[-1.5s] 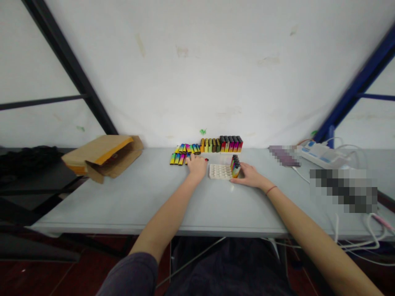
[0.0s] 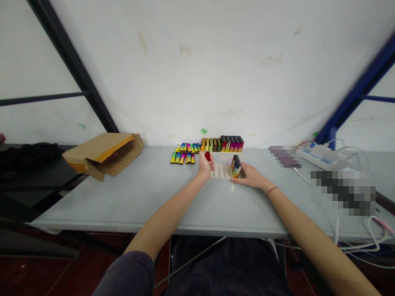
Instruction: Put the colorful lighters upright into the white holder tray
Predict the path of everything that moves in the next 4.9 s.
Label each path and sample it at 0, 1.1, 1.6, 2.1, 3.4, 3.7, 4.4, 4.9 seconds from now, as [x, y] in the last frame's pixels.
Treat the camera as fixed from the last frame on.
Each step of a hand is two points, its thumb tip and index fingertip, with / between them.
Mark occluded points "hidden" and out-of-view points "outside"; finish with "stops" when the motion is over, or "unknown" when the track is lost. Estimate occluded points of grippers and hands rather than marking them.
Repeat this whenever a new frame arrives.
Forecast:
red and yellow lighter: [208, 157] [221, 157] [228, 162] stops
blue and yellow lighter: [192, 148] [192, 148] [192, 148] [192, 148] [197, 146] [203, 151] [205, 156] [207, 156]
left hand: [202, 148]/[209, 158] [225, 155]/[225, 156] [229, 162]/[231, 158] [212, 155]/[211, 150] [201, 145]/[200, 146] [200, 145]/[207, 152] [201, 146]/[207, 158] [204, 147]/[209, 158]

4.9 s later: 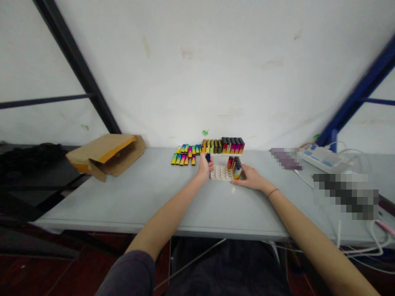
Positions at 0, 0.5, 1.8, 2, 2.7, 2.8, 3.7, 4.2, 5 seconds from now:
blue and yellow lighter: [208, 158] [228, 163] [230, 166] stops
magenta and yellow lighter: [194, 160] [194, 160] [194, 160] [196, 161] [202, 161] [203, 163] [207, 158] [205, 159] [203, 158]
red and yellow lighter: [187, 160] [187, 160] [189, 158] [192, 159] hidden hidden [195, 161] stops
left hand: [205, 149]/[210, 159] [229, 162]/[231, 159] [195, 159]/[181, 154] [198, 160]/[186, 156] [205, 162]/[200, 160] [205, 164]/[202, 161] [208, 146]/[209, 156] [202, 145]/[206, 157] [200, 151]/[205, 158]

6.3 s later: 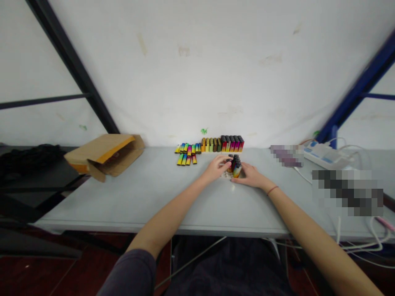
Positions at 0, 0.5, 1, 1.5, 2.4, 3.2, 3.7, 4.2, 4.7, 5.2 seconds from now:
red and yellow lighter: [194, 160] [194, 160] [196, 161] [198, 161] [204, 152] [205, 155] [204, 155] [204, 154] [225, 163] [230, 167]
left hand: [231, 162]/[233, 160] [230, 164]/[232, 161] [199, 159]/[198, 159] [200, 162]/[196, 159] [211, 149]/[207, 153] [203, 144]/[205, 157] [202, 144]/[206, 157] [202, 145]/[206, 156] [230, 160]/[231, 159] [233, 168]/[233, 159]

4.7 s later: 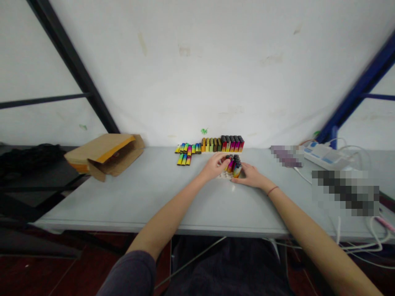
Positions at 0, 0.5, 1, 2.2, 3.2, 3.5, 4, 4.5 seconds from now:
magenta and yellow lighter: [188, 160] [188, 160] [188, 160] [199, 161] [206, 158] [205, 158] [205, 158] [201, 155]
left hand: [230, 160]/[231, 160] [233, 168]/[233, 159] [188, 153]/[187, 154] [199, 164]/[197, 164] [204, 144]/[208, 156] [203, 147]/[207, 154] [204, 147]/[206, 157] [199, 145]/[202, 155]

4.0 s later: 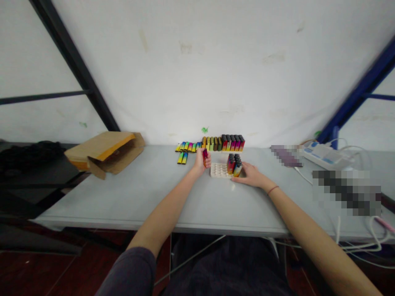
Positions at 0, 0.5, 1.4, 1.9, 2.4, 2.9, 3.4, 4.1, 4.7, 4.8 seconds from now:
magenta and yellow lighter: [206, 157] [202, 153] [229, 166] [232, 169] stops
blue and yellow lighter: [185, 158] [185, 158] [185, 158] [185, 158] [185, 158] [193, 158] [204, 153] stops
left hand: [204, 146]/[206, 156] [199, 144]/[202, 154] [234, 166]/[233, 163] [235, 173]/[236, 166] [224, 158]/[224, 156] [194, 161]/[192, 159] [205, 149]/[207, 152] [208, 145]/[209, 156] stops

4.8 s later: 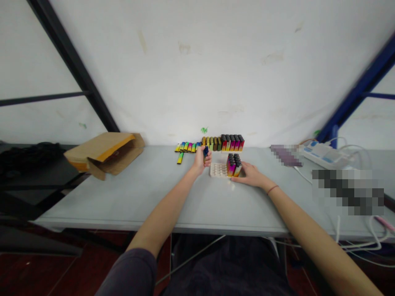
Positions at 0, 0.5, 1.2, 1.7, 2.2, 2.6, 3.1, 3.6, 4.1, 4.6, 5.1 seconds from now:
blue and yellow lighter: [206, 153] [209, 151] [221, 159] [225, 160] stops
green and yellow lighter: [180, 159] [180, 159] [180, 159] [180, 159] [185, 156] [189, 154] [202, 158] [201, 154] [201, 154] [204, 149] [222, 161]
left hand: [205, 145]/[207, 154] [216, 145]/[214, 150] [226, 162]/[225, 153] [223, 159]/[227, 152] [186, 154]/[182, 152] [191, 158]/[191, 153] [203, 146]/[204, 156] [202, 148]/[203, 154] [201, 146]/[203, 154] [206, 143]/[205, 149] [225, 162]/[228, 159]

